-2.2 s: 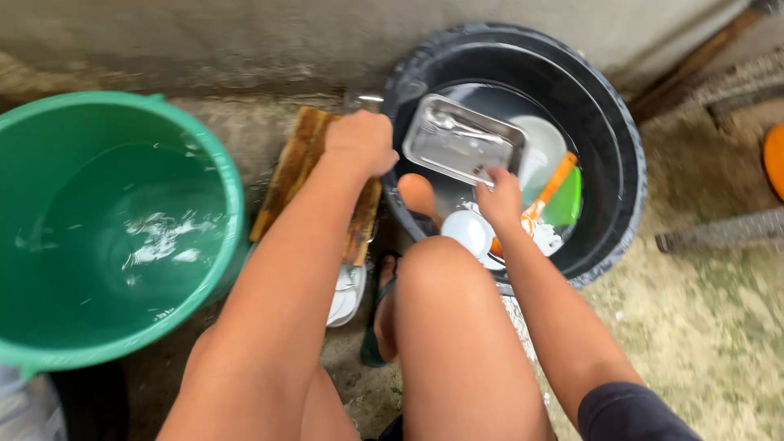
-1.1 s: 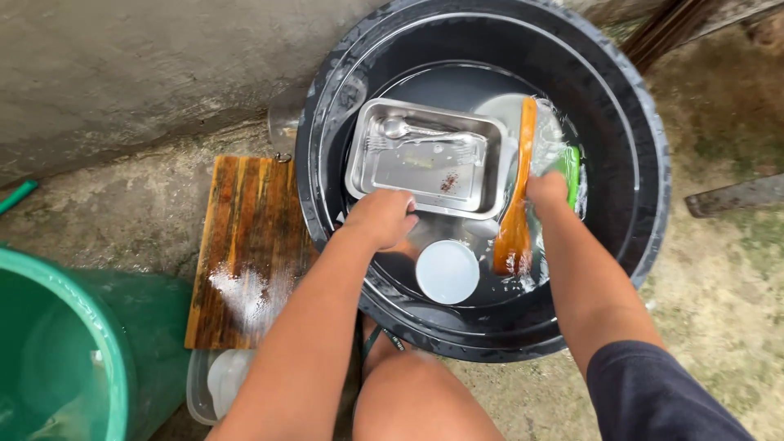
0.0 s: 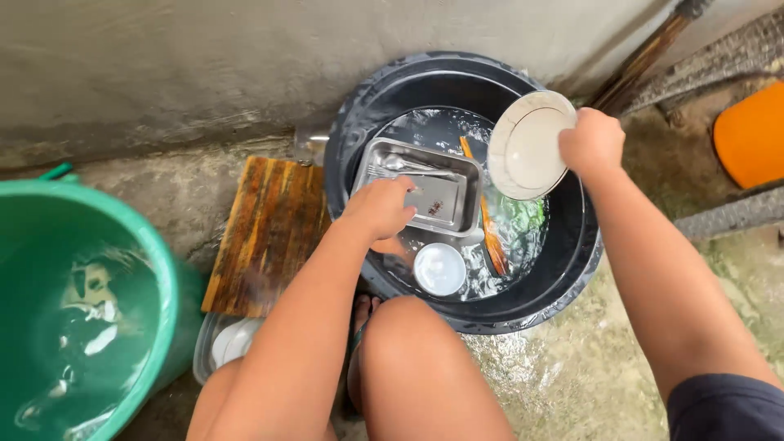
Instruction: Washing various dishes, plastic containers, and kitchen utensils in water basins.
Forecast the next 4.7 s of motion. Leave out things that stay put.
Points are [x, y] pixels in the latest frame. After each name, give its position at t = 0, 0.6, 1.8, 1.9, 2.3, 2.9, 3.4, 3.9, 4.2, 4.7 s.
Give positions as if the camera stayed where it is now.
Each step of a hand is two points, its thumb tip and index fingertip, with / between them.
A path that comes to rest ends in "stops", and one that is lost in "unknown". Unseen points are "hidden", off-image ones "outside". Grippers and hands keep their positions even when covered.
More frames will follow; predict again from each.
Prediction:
white ceramic bowl: [530, 146] [202, 146] [17, 340] [5, 342] [8, 342] outside outside outside outside outside
left hand: [411, 213]/[409, 188] [106, 143]/[176, 148] outside outside outside outside outside outside outside outside
right hand: [573, 133]/[576, 125] [275, 144]/[263, 119] [73, 362]/[75, 340] [63, 346]/[46, 310] [65, 388]/[44, 369] [50, 365]/[6, 327] [51, 364]/[27, 312] [75, 425]/[7, 373] [115, 341]/[48, 317] [79, 347]/[42, 354]

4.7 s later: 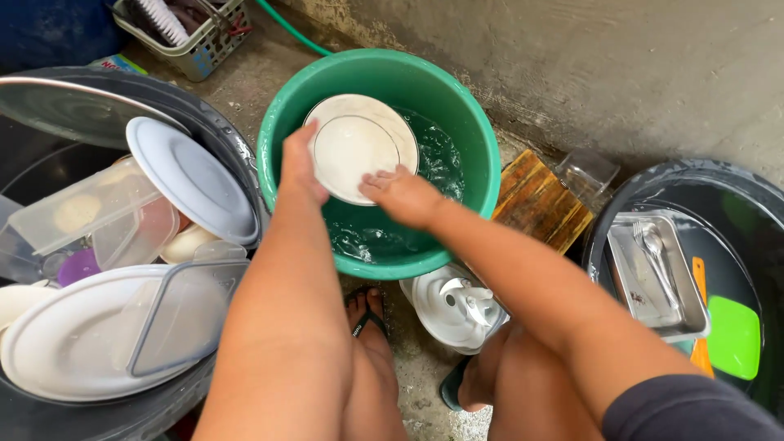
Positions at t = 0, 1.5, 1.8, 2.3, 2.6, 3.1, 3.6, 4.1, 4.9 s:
white ceramic bowl: [360, 148] [391, 175] [384, 147] [385, 155] [382, 154] [391, 167] [393, 163] [384, 184] [381, 143]
left hand: [316, 119]/[340, 120] [348, 165]/[348, 163] [349, 153]/[349, 153] [348, 163]/[350, 163] [349, 174]/[353, 170] [345, 127]/[365, 158] [350, 122]/[345, 148] [356, 150]/[354, 157] [363, 115]/[367, 116]
right hand: [385, 196]/[364, 182] [356, 248]/[352, 175] [364, 201]/[368, 165] [372, 200]/[363, 171] [365, 195]/[367, 171] [379, 214]/[353, 178] [439, 130]/[430, 157] [383, 134]/[383, 150] [422, 102]/[419, 114]

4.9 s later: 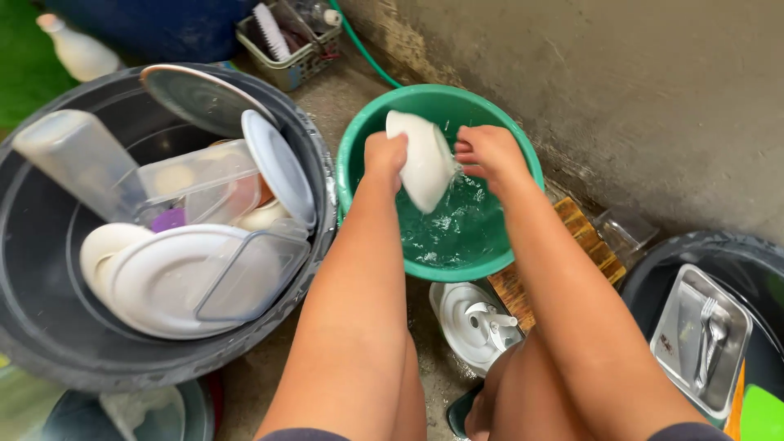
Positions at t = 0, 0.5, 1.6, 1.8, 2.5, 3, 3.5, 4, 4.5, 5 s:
white ceramic bowl: [420, 159] [293, 84] [191, 144] [195, 152] [168, 181] hidden hidden hidden hidden hidden
rectangular stainless steel tray: [701, 341] [701, 341] [701, 341] [701, 341] [701, 341] [701, 341] [701, 341] [695, 342] [675, 357] [738, 369]
left hand: [407, 135]/[410, 138] [245, 134]/[271, 116] [172, 161]/[179, 154] [182, 171]/[192, 172] [309, 103]/[309, 115] [627, 252]/[598, 258] [660, 351]/[648, 338] [656, 354]/[649, 343] [657, 354]/[654, 343] [674, 327]/[682, 316]
right hand: [461, 131]/[456, 142] [448, 154]/[445, 156] [418, 175]/[418, 178] [417, 176]/[418, 176] [451, 164]/[449, 163] [660, 231]/[655, 225] [663, 388]/[700, 393] [622, 365]/[635, 356] [612, 388]/[629, 382] [724, 389]/[712, 380]

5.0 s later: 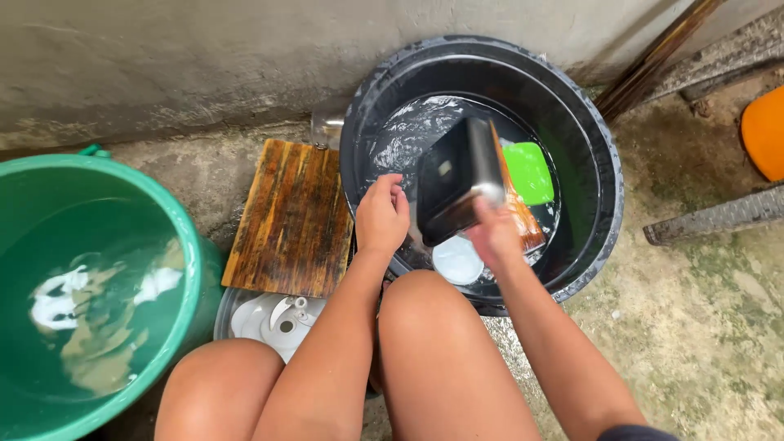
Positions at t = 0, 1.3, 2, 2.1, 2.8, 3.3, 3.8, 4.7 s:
rectangular stainless steel tray: [459, 180] [444, 207] [453, 224] [449, 225] [457, 221] [433, 175] [421, 166] [464, 202]
left hand: [401, 194]/[398, 178] [430, 217]/[409, 200] [429, 224]/[425, 222] [422, 231]/[425, 225] [427, 230]/[425, 213] [412, 208]/[402, 183] [418, 205]/[401, 186] [417, 219]/[412, 209]
right hand: [470, 199]/[463, 197] [441, 233]/[438, 208] [420, 225]/[421, 197] [423, 216]/[426, 191] [436, 201]/[445, 183] [452, 251]/[453, 229] [422, 245]/[432, 222] [489, 239]/[492, 209]

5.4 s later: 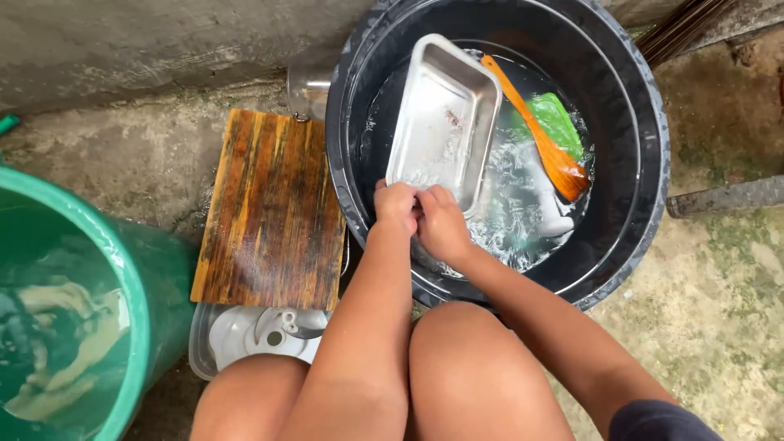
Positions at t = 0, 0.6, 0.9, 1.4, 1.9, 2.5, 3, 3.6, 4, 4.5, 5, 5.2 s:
rectangular stainless steel tray: [443, 132] [463, 201] [477, 199] [467, 153] [485, 109] [495, 140] outside outside [30, 327] outside outside outside
left hand: [413, 190]/[400, 175] [403, 185]/[378, 178] [413, 203]/[412, 202] [404, 179]/[406, 171] [439, 157]/[432, 151] [403, 228]/[372, 172] outside outside outside outside outside outside
right hand: [422, 215]/[415, 196] [517, 263]/[505, 260] [529, 246]/[519, 240] [444, 248]/[455, 201] [422, 208]/[426, 175] [654, 95]/[614, 86] outside [36, 376]/[95, 336] outside outside outside/[2, 285] outside

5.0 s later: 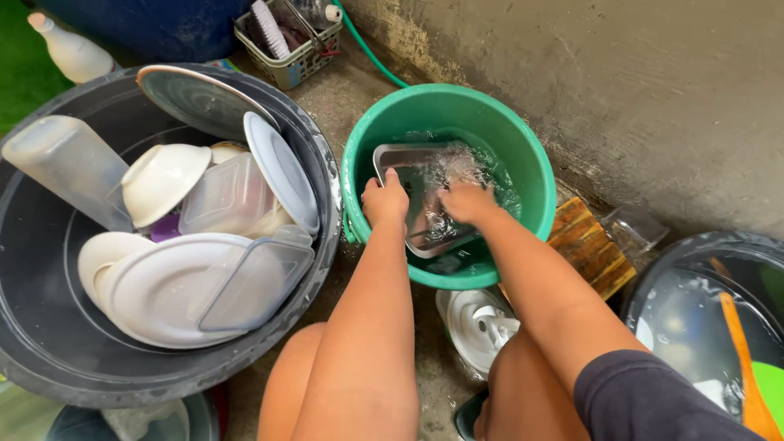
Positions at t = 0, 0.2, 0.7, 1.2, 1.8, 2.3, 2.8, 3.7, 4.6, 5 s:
rectangular stainless steel tray: [429, 196] [428, 191] [425, 192] [459, 168] [495, 138] [475, 141] [410, 193] [431, 182] [436, 183] [427, 182]
left hand: [390, 172]/[386, 180] [387, 175]/[384, 187] [392, 191]/[379, 210] [410, 190]/[408, 178] [479, 166]/[429, 147] [470, 163]/[515, 187] [389, 158]/[398, 163] [416, 150]/[407, 170] [417, 147]/[403, 169] [424, 170]/[425, 160]
right hand: [438, 194]/[447, 179] [402, 213]/[411, 194] [466, 207]/[484, 177] [514, 179]/[511, 166] [534, 164]/[555, 145] [518, 171]/[540, 136] [447, 234]/[439, 197] [478, 168]/[484, 179] [452, 222]/[453, 235] [440, 153]/[432, 164]

